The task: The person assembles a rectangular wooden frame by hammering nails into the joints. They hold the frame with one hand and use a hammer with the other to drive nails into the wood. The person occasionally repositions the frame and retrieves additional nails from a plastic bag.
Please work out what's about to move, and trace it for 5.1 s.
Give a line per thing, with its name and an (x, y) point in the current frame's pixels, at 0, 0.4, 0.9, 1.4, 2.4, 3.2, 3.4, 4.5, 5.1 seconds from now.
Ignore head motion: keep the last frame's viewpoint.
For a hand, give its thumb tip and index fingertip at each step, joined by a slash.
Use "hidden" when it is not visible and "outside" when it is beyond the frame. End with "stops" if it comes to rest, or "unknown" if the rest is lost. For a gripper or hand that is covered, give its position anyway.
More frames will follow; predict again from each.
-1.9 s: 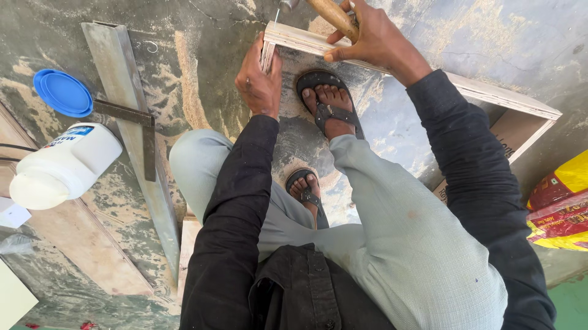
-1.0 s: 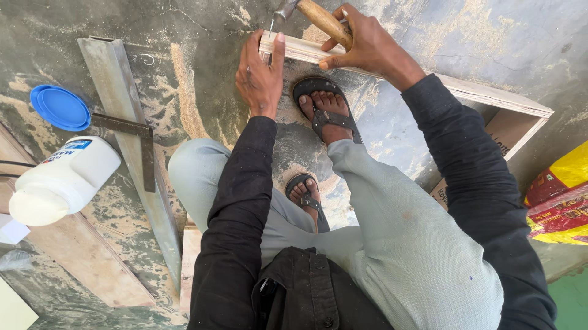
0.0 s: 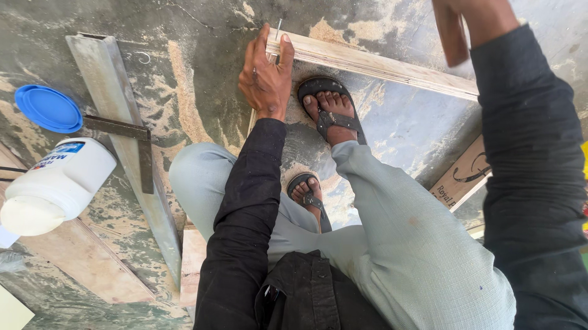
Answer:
wooden-handled hammer: (446, 11) (421, 21) (435, 28) (379, 17) (372, 28) (432, 41) (425, 39) (373, 47) (359, 45)
left hand: (284, 41)/(264, 26) (288, 44)/(265, 29) (290, 45)/(267, 29) (289, 47)/(267, 31) (292, 51)/(269, 34) (291, 52)/(267, 35) (292, 53)/(269, 36) (288, 48)/(268, 39) (292, 74)/(258, 41)
right hand: (309, 99)/(319, 87) (390, 33)/(379, 17) (333, 71)/(338, 60) (358, 34)/(365, 25) (367, 48)/(369, 38) (378, 32)/(378, 21) (380, 30)/(381, 21) (353, 83)/(354, 18) (347, 76)/(343, 21)

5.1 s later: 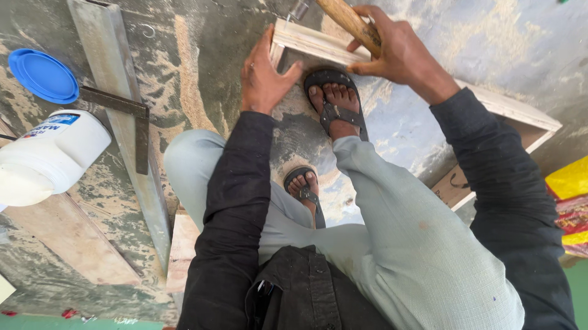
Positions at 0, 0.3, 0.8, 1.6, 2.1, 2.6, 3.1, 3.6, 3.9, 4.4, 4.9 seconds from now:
wooden-handled hammer: (367, 37) (366, 31) (373, 32) (372, 31) outside (402, 5) (391, 15) (396, 8) (388, 18) (371, 35) (367, 31)
left hand: (296, 63)/(264, 26) (281, 45)/(266, 19) (283, 38)/(273, 16) (303, 24)/(276, 11) (302, 31)/(280, 15) (304, 33)/(283, 17) (302, 33)/(281, 17) (302, 35)/(281, 19) (303, 33)/(277, 19) (301, 57)/(271, 34) (279, 59)/(265, 29)
right hand: (352, 68)/(353, 10) (351, 59)/outside (354, 60)/(353, 19) (357, 63)/(359, 5) (387, 3)/outside unknown

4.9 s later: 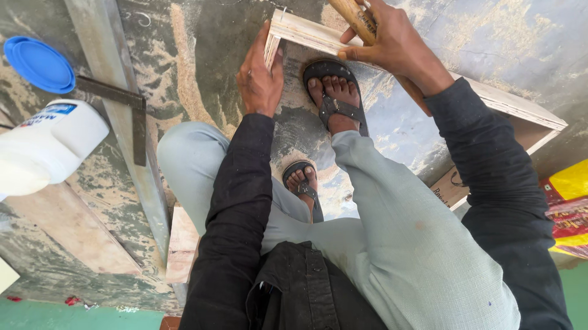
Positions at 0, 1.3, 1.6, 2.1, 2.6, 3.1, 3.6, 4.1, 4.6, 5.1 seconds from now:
wooden-handled hammer: (366, 27) (366, 20) (364, 26) (443, 22) (375, 3) (378, 20) (445, 27) (379, 19) (369, 31) (361, 30)
left hand: (278, 54)/(263, 24) (285, 43)/(254, 9) (300, 22)/(267, 8) (300, 27)/(272, 12) (298, 31)/(272, 15) (298, 33)/(272, 16) (299, 34)/(273, 17) (302, 31)/(273, 16) (280, 55)/(267, 31) (275, 52)/(260, 30)
right hand: (345, 54)/(350, 2) (342, 49)/outside (341, 55)/outside outside (372, 13)/(374, 2) (379, 30)/(381, 16) (382, 21)/(392, 11) (363, 31)/(361, 5) (346, 56)/outside (342, 56)/(340, 2)

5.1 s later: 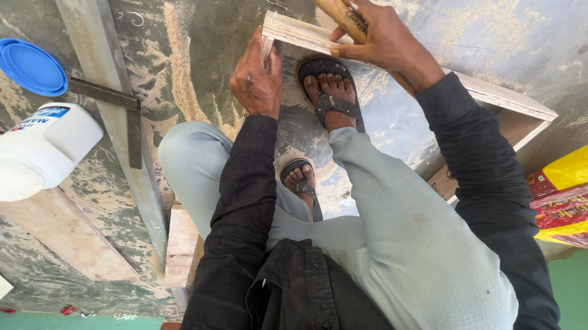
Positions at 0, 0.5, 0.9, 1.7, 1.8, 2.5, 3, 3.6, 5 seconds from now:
wooden-handled hammer: (356, 26) (350, 25) (350, 28) (422, 6) (422, 21) (436, 12) (429, 21) (430, 21) (405, 13)
rectangular plywood frame: (406, 66) (403, 63) (406, 65) (404, 69) (403, 69) (405, 70) (401, 72) (402, 75) (394, 79)
left hand: (270, 50)/(255, 28) (269, 43)/(251, 25) (293, 34)/(258, 17) (294, 33)/(265, 22) (296, 33)/(265, 23) (297, 36)/(268, 24) (298, 39)/(266, 26) (297, 42)/(268, 31) (305, 49)/(267, 50)
right hand: (337, 52)/outside (332, 51)/(329, 3) (333, 55)/outside (382, 3)/(387, 6) outside outside outside outside outside/(385, 1)

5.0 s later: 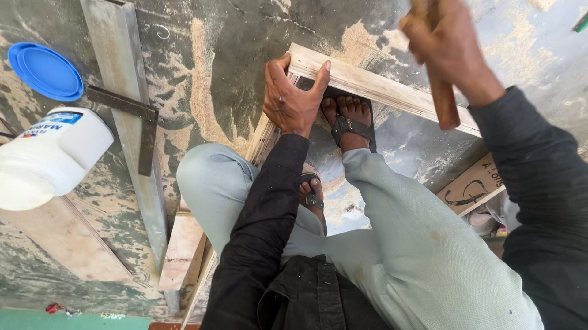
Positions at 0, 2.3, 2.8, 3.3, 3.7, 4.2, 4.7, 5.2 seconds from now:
wooden-handled hammer: (430, 41) outside stops
rectangular plywood frame: (413, 102) (373, 88) (386, 91) (393, 88) (402, 85) (394, 80) (392, 86) (381, 93)
clear plastic bag of nails: hidden hidden outside (579, 56) outside stops
left hand: (327, 65)/(289, 63) (246, 58)/(237, 41) (257, 67)/(250, 37) (278, 78)/(262, 29) (297, 71)/(278, 28) (302, 59)/(283, 18) (291, 67)/(280, 34) (293, 76)/(269, 41)

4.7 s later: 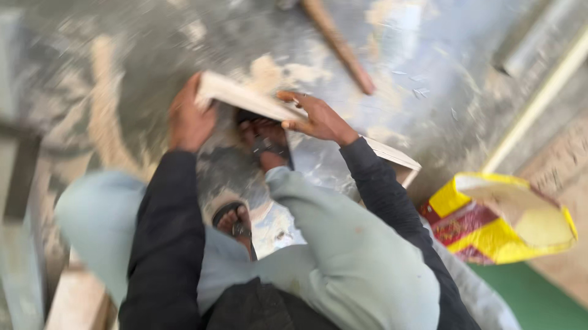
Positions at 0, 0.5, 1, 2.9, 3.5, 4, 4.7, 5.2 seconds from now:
wooden-handled hammer: (331, 35) (331, 35) (331, 35) (324, 56) (307, 70) (301, 80) (307, 80) (307, 85)
steel nail: hidden hidden (416, 115) (215, 79) (225, 83) (221, 85) (221, 85) (215, 85)
left hand: (214, 102)/(201, 72) (216, 111)/(189, 77) (222, 115)/(176, 70) (211, 80)/(212, 77) (223, 83)/(222, 83) (221, 84)/(221, 84) (219, 83)/(217, 82) (216, 83)/(215, 80)
right hand: (292, 116)/(291, 89) (423, 83)/(431, 80) (406, 105)/(413, 103) (317, 56)/(327, 53) (302, 78)/(298, 54) (292, 87)/(288, 63) (299, 78)/(295, 51) (306, 86)/(301, 59)

